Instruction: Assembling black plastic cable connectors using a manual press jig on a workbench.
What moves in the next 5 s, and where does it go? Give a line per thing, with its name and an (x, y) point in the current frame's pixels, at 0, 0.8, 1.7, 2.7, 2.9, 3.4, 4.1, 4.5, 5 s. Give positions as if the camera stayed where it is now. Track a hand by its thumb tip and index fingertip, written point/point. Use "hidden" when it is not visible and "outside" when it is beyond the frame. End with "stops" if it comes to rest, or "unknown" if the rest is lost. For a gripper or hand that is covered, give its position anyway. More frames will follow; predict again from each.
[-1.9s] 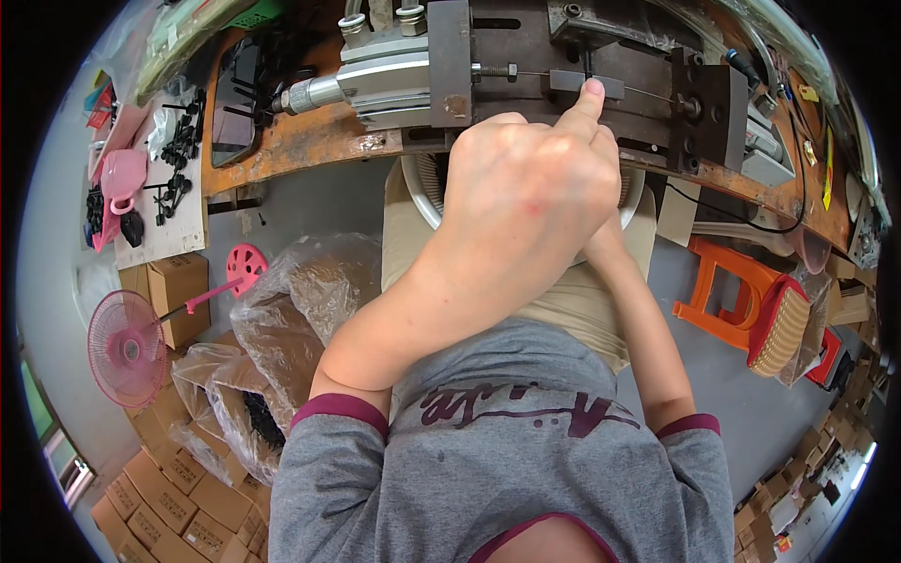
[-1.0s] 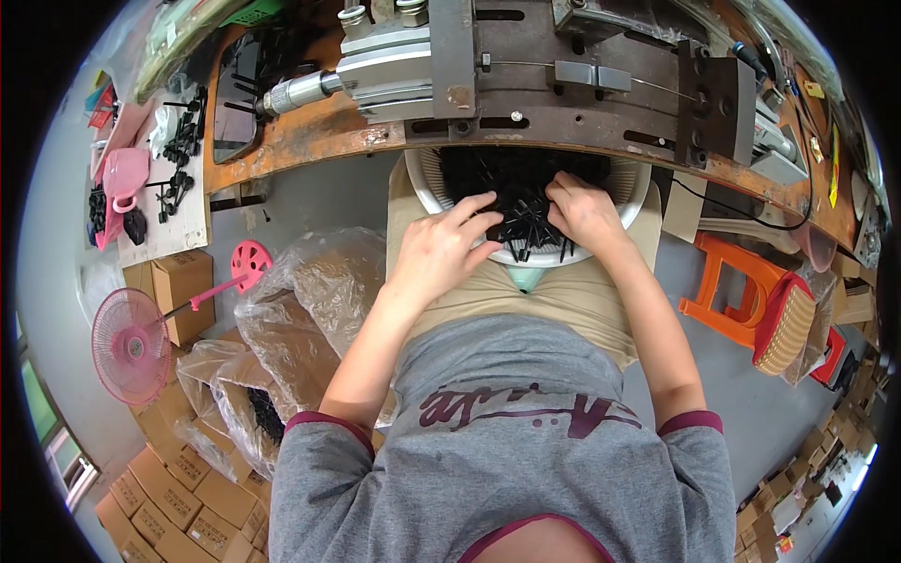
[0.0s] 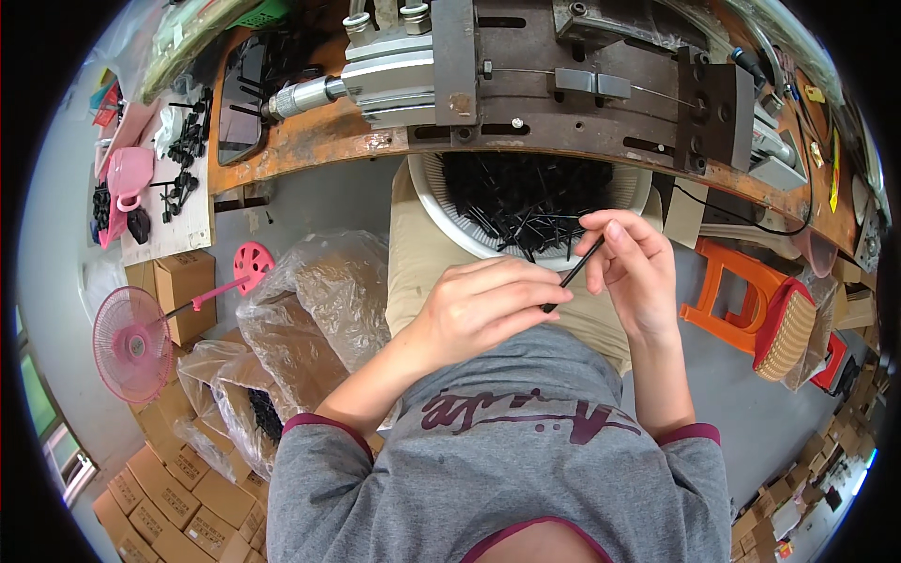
black plastic connector stem: (574, 270) (594, 285) (406, 246) (278, 103) (287, 88) hidden hidden hidden hidden
left hand: (548, 316)/(562, 293) (553, 358)/(566, 327) (455, 306)/(409, 288) (283, 120)/(272, 120) (288, 103)/(276, 99) (264, 70)/(260, 69) (233, 173)/(216, 153) (333, 199)/(316, 177) (384, 208)/(370, 181)
right hand: (614, 225)/(586, 219) (658, 217)/(615, 226) unknown

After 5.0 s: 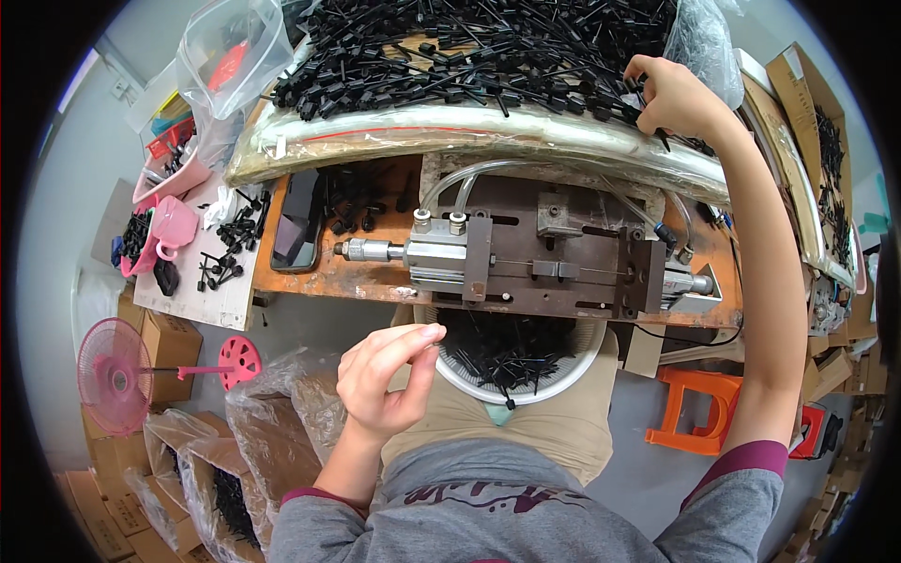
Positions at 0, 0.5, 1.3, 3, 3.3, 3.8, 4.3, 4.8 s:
small bunch of black plastic connector stems: (645, 101) (598, 204) (633, 336) (637, 340) (600, 333) (568, 292) (559, 265) (558, 267)
black plastic connector stem: hidden hidden (558, 261) (557, 259) (557, 258) (545, 322) hidden hidden
left hand: (422, 342)/(427, 326) (496, 298)/(499, 228) (548, 333)/(550, 313) (550, 330)/(553, 311) (550, 330)/(552, 312) (538, 395)/(542, 365) (533, 405)/(530, 383) (524, 413)/(518, 400)
right hand: (649, 123)/(635, 80) (626, 194)/(621, 161) (632, 306)/(634, 283) (598, 350)/(649, 296) (583, 351)/(600, 333) (568, 345)/(570, 325) (560, 334)/(558, 315) (557, 329)/(560, 308)

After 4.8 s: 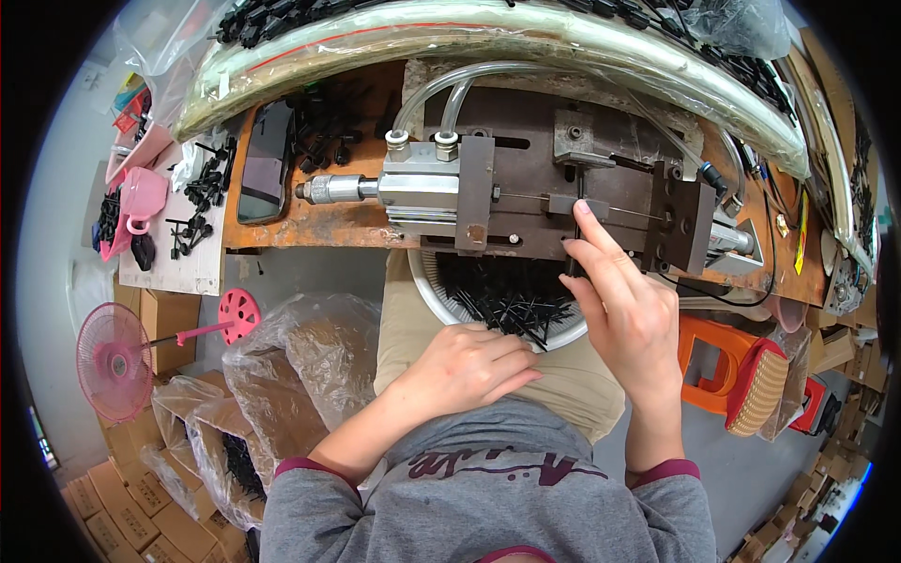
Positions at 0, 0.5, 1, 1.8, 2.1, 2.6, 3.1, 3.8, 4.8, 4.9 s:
small bunch of black plastic connector stems: (580, 204) (576, 200) (535, 304) hidden hidden hidden hidden hidden hidden hidden
bunch of black plastic connector stems: hidden hidden hidden hidden hidden hidden outside outside (716, 162) (702, 204)
left hand: (533, 376)/(526, 360) (491, 356)/(492, 344) (497, 357)/(500, 352) (487, 357)/(484, 338) (500, 368)/(505, 341) (519, 363)/(506, 296) (514, 363)/(499, 301) (516, 368)/(518, 320) (584, 295)/(620, 216) (585, 316)/(628, 266)
right hand: (576, 281)/(581, 256) (571, 280)/(577, 257) (542, 365)/(541, 343) (507, 279)/(511, 227) (522, 327)/(518, 279) outside outside outside (670, 144)/(640, 151) (661, 198)/(630, 202)

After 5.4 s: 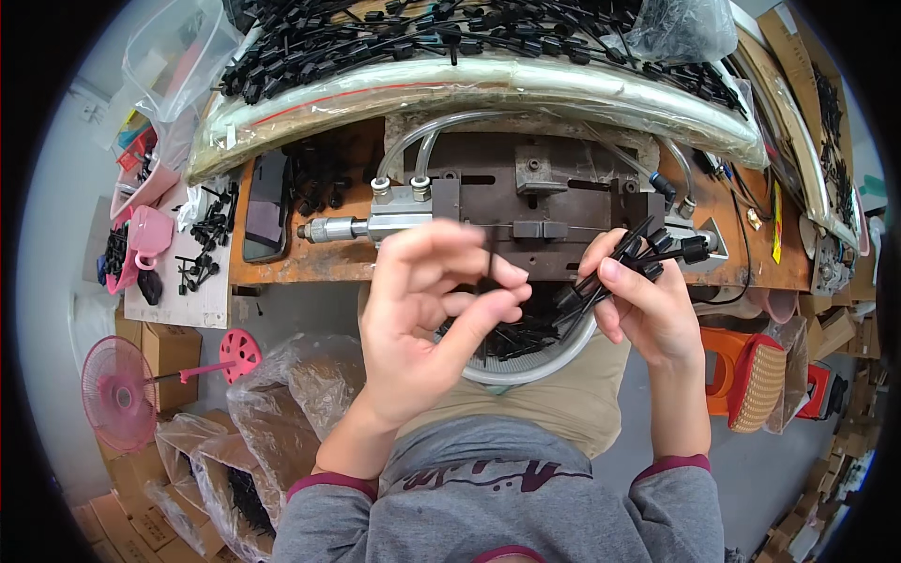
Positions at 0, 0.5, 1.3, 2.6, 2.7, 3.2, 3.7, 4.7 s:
bunch of black plastic connector stems: (629, 265) (637, 286) (660, 340) (662, 347) (660, 348) (638, 330) (610, 328) (655, 305)
black plastic connector stem: (490, 263) (557, 271) (540, 220) (542, 221) (542, 221) (553, 281) hidden hidden
thin dark metal hand tool: hidden (488, 369) hidden hidden hidden (488, 343) (480, 315) hidden
left hand: (500, 299)/(474, 231) (537, 342)/(553, 307) (538, 297)/(539, 274) (543, 299)/(540, 276) (542, 299)/(538, 276) (548, 343)/(547, 295) (518, 310)/(548, 300) (535, 298)/(539, 274)
right hand: (605, 263)/(589, 267) (612, 281)/(597, 288) (635, 291)/(649, 266) (651, 300)/(677, 294) (643, 295)/(672, 296) (633, 289)/(652, 283) (600, 285)/(620, 270) (645, 284)/(666, 279)

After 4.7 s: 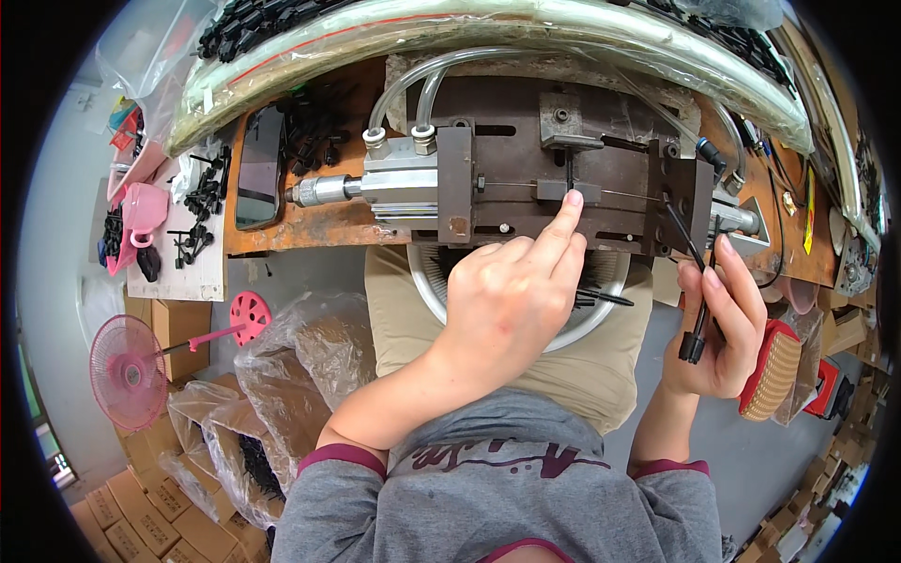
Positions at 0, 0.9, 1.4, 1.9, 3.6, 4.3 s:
bunch of black plastic connector stems: (697, 296) (729, 301) (660, 265) (568, 185) hidden hidden
black plastic connector stem: (570, 176) (570, 181) (569, 179) (522, 235) (198, 293) (109, 172)
thin dark metal hand tool: hidden hidden hidden (448, 364) (236, 422) (98, 187)
left hand: (558, 270)/(564, 244) (558, 279)/(565, 252) (560, 272)/(563, 245) (522, 324)/(520, 283) (256, 330)/(198, 327) (98, 159)/(131, 125)
right hand: (685, 267)/(712, 266) (714, 360)/(761, 243) (636, 292)/(661, 270) (572, 267)/(578, 250) (293, 88)/(297, 55) (377, 105)/(374, 77)

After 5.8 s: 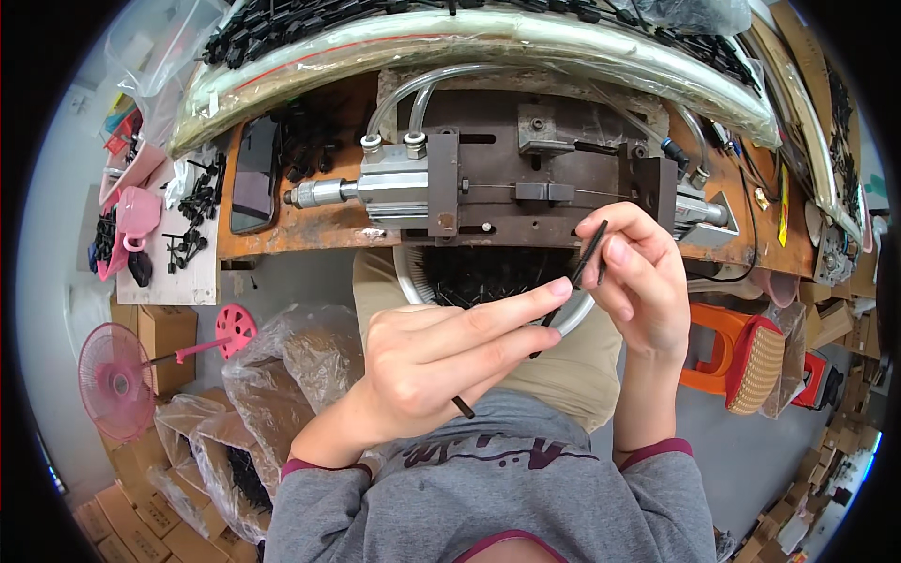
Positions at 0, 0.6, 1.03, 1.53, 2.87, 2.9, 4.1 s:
black plastic connector stem: (574, 276) (539, 265) (536, 267) hidden hidden hidden hidden
thin dark metal hand tool: (462, 407) (434, 392) (451, 394) (391, 380) hidden hidden hidden
left hand: (510, 356)/(538, 335) (487, 342)/(509, 317) (490, 339)/(510, 318) (430, 340)/(440, 337) (512, 218)/(476, 277) (511, 216)/(475, 276) (536, 225)/(492, 275)
right hand: (610, 242)/(579, 218) (596, 244)/(564, 207) (562, 228)/(540, 226) (776, 143)/(762, 118) (586, 318)/(591, 299) (587, 319)/(592, 301) (575, 319)/(588, 303)

